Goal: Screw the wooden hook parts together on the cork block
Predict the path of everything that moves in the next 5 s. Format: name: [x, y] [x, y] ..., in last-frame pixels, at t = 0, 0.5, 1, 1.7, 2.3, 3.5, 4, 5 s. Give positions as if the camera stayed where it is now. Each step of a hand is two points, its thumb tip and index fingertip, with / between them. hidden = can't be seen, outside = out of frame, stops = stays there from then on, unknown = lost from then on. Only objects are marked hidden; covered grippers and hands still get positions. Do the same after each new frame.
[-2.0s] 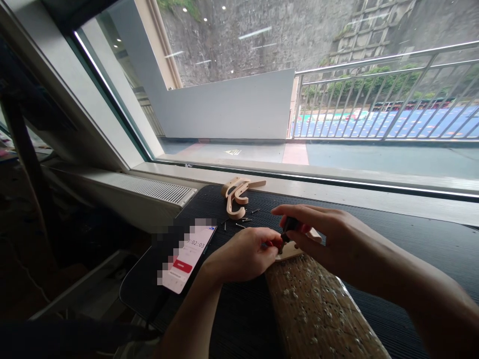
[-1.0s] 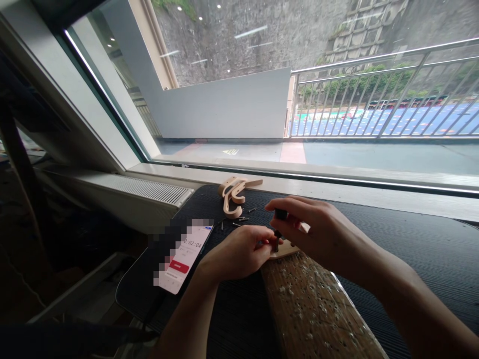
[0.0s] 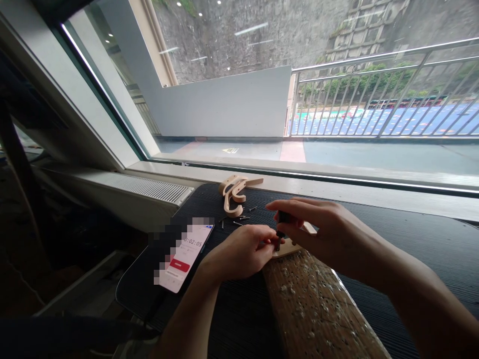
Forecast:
right hand: [285, 226]/[266, 210] [291, 228]/[271, 215] [288, 227]/[269, 210] [286, 224]/[271, 218] [287, 221]/[271, 208] [298, 226]/[288, 235] [293, 225]/[286, 228] [291, 222]/[295, 234]

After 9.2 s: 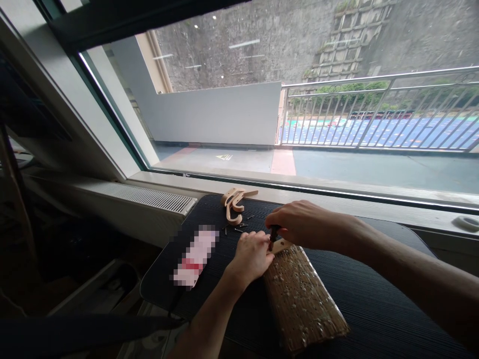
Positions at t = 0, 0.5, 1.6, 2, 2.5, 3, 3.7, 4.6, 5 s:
black-handled screwdriver: [274, 233] [273, 233] [273, 233] [274, 233] [274, 233] [274, 236] [274, 234] [312, 257] [304, 255]
right hand: [283, 231]/[279, 236] [280, 229]/[282, 233] [277, 229]/[281, 235] [282, 230]/[280, 235] [276, 230]/[281, 231] [274, 228]/[282, 235] [277, 229]/[280, 234] [312, 264]/[308, 262] [299, 255]/[298, 250]

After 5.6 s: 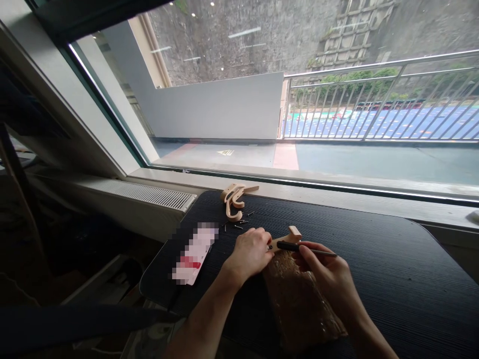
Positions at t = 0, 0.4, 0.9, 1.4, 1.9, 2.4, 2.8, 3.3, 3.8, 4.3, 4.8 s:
black-handled screwdriver: [301, 248] [292, 250] [309, 244] [289, 247] [303, 229] [282, 241] [273, 243] [266, 243] [265, 239] [265, 235] [265, 234]
right hand: [298, 248]/[295, 246] [295, 248]/[293, 246] [298, 244]/[294, 243] [289, 245]/[285, 245] [300, 232]/[292, 230] [283, 242]/[282, 248] [281, 241]/[280, 249] [276, 237]/[271, 244] [273, 237]/[269, 239] [267, 233]/[269, 236] [275, 229]/[272, 234]

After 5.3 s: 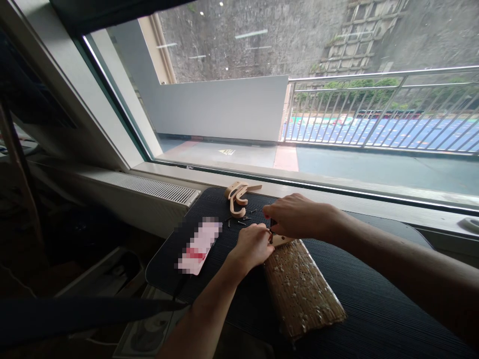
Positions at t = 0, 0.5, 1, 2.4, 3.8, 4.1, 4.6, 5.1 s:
right hand: [277, 224]/[276, 225] [276, 223]/[281, 227] [285, 222]/[281, 228] [284, 230]/[283, 234] [283, 225]/[282, 231] [277, 228]/[279, 229] [276, 229]/[277, 230] [282, 228]/[280, 233]

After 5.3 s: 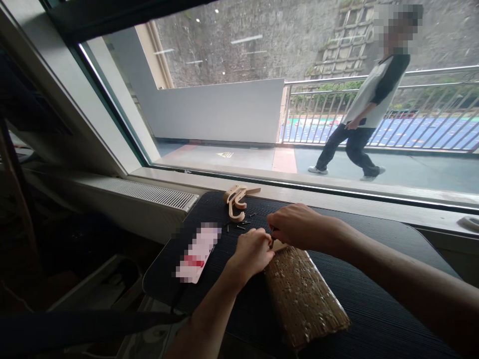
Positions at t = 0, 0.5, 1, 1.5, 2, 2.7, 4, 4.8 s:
black-handled screwdriver: [272, 237] [274, 238] [277, 237] [273, 237] [300, 242] [306, 249] [303, 248] [284, 245]
right hand: [277, 232]/[279, 235] [284, 234]/[283, 240] [283, 237]/[281, 237] [275, 230]/[279, 234] [298, 246]/[297, 250] [299, 250]/[296, 250] [295, 240]/[289, 240] [291, 246]/[284, 250]

